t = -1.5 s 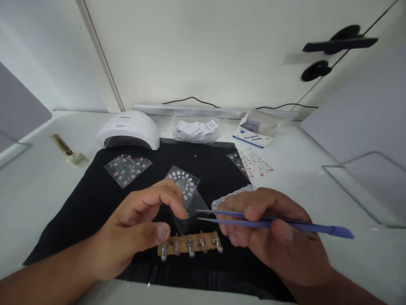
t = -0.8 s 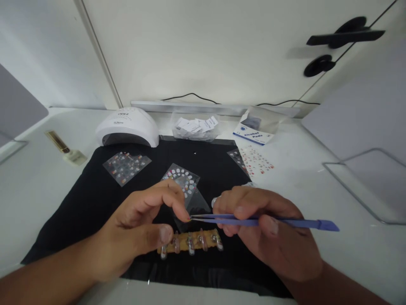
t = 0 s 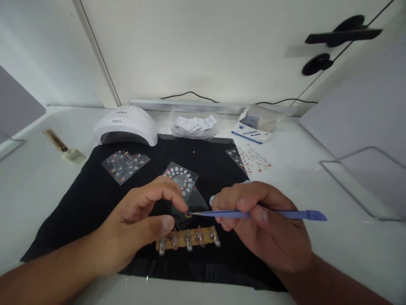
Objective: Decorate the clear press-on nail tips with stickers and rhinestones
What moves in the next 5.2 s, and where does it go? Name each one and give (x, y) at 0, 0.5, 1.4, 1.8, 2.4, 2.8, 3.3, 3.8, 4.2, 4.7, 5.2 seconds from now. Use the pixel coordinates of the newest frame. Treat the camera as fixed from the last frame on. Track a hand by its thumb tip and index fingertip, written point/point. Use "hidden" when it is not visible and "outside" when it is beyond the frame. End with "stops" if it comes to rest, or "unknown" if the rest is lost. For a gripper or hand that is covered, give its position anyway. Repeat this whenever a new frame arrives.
purple tweezers: (257, 215) (316, 225) (272, 217) (273, 218) (272, 217) (272, 218) (274, 218) (283, 208) (294, 208) (300, 207) (302, 204)
tiny gold nail sticker: (188, 215) (235, 224) (217, 230) (216, 230) (216, 231) (216, 233) hidden hidden hidden hidden hidden
left hand: (177, 216)/(185, 212) (198, 247)/(205, 229) (213, 249)/(212, 239) (209, 241)/(211, 234) (208, 245)/(212, 235) (208, 248)/(216, 237) (209, 244)/(216, 238) (208, 235)/(221, 238) (206, 225)/(222, 240) (201, 227)/(218, 241) (205, 228)/(219, 245)
right hand: (252, 204)/(241, 207) (294, 217)/(294, 215) (248, 215)/(251, 219) (247, 217)/(250, 221) (248, 214)/(250, 220) (248, 216)/(250, 221) (246, 217)/(249, 223) (261, 203)/(263, 204) (260, 199)/(267, 200) (265, 195)/(274, 198) (268, 190)/(275, 193)

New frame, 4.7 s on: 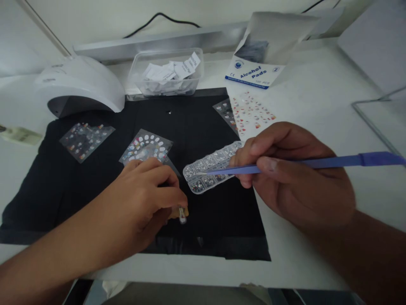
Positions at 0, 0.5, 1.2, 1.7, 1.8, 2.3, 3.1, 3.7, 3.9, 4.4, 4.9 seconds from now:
purple tweezers: (303, 165) (310, 159) (316, 158) (322, 160) (320, 160) (320, 158) (323, 157) (319, 150) (328, 151) hidden (235, 147)
sticker sheet with white ovals: (147, 149) (147, 149) (147, 149) (147, 149) (147, 149) (147, 149) (147, 149) (147, 149) (147, 149) (137, 157) (152, 146)
left hand: (169, 198)/(189, 211) (170, 200)/(185, 217) (169, 195)/(187, 208) (171, 200)/(188, 215) (169, 198)/(189, 212) (171, 193)/(187, 208) (164, 189)/(181, 200) (114, 132)/(83, 163) (109, 128)/(109, 130) (126, 156)/(144, 137) (142, 172)/(166, 155)
right hand: (243, 151)/(261, 155) (251, 143)/(265, 147) (258, 147)/(267, 148) (263, 146)/(272, 146) (261, 146)/(270, 146) (259, 146)/(266, 147) (261, 146)/(267, 145) (277, 131)/(278, 128) (271, 131)/(291, 125) unknown

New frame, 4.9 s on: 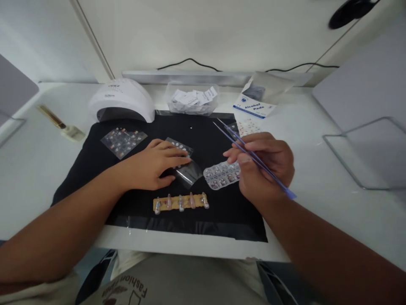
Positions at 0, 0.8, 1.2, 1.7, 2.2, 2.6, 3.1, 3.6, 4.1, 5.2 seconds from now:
purple tweezers: (255, 159) (262, 167) (268, 164) (267, 163) (268, 162) (266, 160) (263, 159) (264, 160) (272, 164) (265, 197)
sticker sheet with white ovals: (180, 153) (177, 158) (175, 156) (175, 156) (176, 155) (178, 154) (180, 155) (177, 160) (185, 159) (192, 183)
clear plastic sleeve: (188, 173) (195, 138) stops
left hand: (171, 173)/(191, 162) (181, 150)/(182, 122) (151, 135)/(150, 142) (122, 125)/(122, 119) (173, 157)/(165, 136) (179, 160)/(172, 138) (178, 156)/(177, 136) (173, 151)/(174, 143) (178, 151)/(179, 146) (184, 167)/(194, 164)
right hand: (236, 152)/(246, 146) (241, 159)/(249, 154) (246, 157)/(253, 152) (245, 154)/(253, 148) (245, 153)/(253, 147) (242, 153)/(251, 145) (242, 149)/(248, 143) (243, 151)/(251, 144) (250, 155)/(260, 149) (251, 203)/(242, 196)

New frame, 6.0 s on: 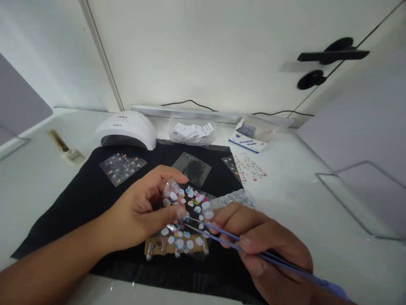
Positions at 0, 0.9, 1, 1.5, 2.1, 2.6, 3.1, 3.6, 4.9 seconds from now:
purple tweezers: (261, 254) (270, 253) (270, 253) (269, 254) (276, 256) (274, 255) (272, 257) stops
sticker sheet with white ovals: (187, 219) (190, 218) (191, 218) (191, 222) (194, 233) (194, 240) (194, 239) (197, 245) (198, 251)
left hand: (183, 210)/(186, 183) (184, 211)/(195, 196) (183, 211)/(195, 193) (186, 213)/(199, 209) (188, 221)/(199, 221) (190, 229)/(202, 218) (194, 228)/(199, 222) (194, 233)/(202, 231) (193, 239)/(196, 249)
right hand: (251, 261)/(241, 252) (258, 256)/(248, 247) (257, 255)/(247, 247) (252, 255)/(243, 248) (262, 255)/(247, 250) (263, 259)/(250, 255) (265, 264)/(252, 260) (269, 266)/(253, 267) (276, 267)/(250, 275)

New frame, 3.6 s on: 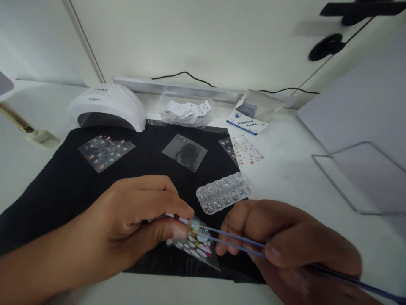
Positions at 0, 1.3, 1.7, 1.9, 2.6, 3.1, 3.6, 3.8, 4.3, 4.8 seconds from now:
purple tweezers: (298, 263) (297, 261) (296, 263) (297, 263) (296, 263) (296, 263) (295, 263) (295, 263) (294, 269) (293, 277)
sticker sheet with white ovals: (192, 238) (193, 245) (194, 251) (193, 250) (194, 254) (194, 255) (194, 254) (194, 254) (185, 263) (183, 264)
left hand: (189, 224)/(198, 222) (187, 231)/(191, 242) (185, 229)/(193, 243) (183, 234)/(189, 247) (184, 232)/(192, 243) (186, 232)/(192, 242) (184, 230)/(192, 240) (184, 231)/(193, 240) (185, 230)/(196, 245) (183, 227)/(197, 237)
right hand: (288, 270)/(269, 275) (297, 271)/(262, 281) (296, 269)/(264, 278) (311, 287)/(261, 272) (297, 264)/(265, 276) (289, 260)/(263, 278) (294, 254)/(264, 273) unknown

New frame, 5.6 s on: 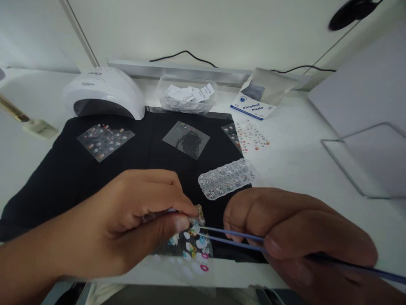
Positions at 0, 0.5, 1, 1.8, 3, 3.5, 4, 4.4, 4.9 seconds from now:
purple tweezers: (304, 255) (299, 255) (289, 256) (283, 260) (286, 256) (265, 226) (233, 229) (211, 210) (205, 211)
sticker sheet with white ovals: (184, 248) (183, 247) (180, 253) (180, 251) (169, 223) (145, 160) stops
tiny yellowish nail sticker: hidden hidden (188, 238) (186, 242) (190, 244) (173, 222) (152, 223) (147, 215) (146, 218)
left hand: (187, 216)/(202, 228) (184, 216)/(194, 234) (185, 218)/(199, 230) (185, 214)/(199, 228) (176, 189)/(186, 191) (139, 134)/(136, 119) (146, 228)/(153, 197) (150, 224)/(154, 204) (152, 218)/(154, 209)
right hand: (294, 261)/(263, 267) (278, 245)/(259, 264) (292, 258)/(266, 279) (277, 267)/(265, 287) (291, 268)/(271, 285) (226, 217)/(226, 224) (197, 218)/(194, 233) (188, 213)/(182, 218) (185, 212)/(179, 220)

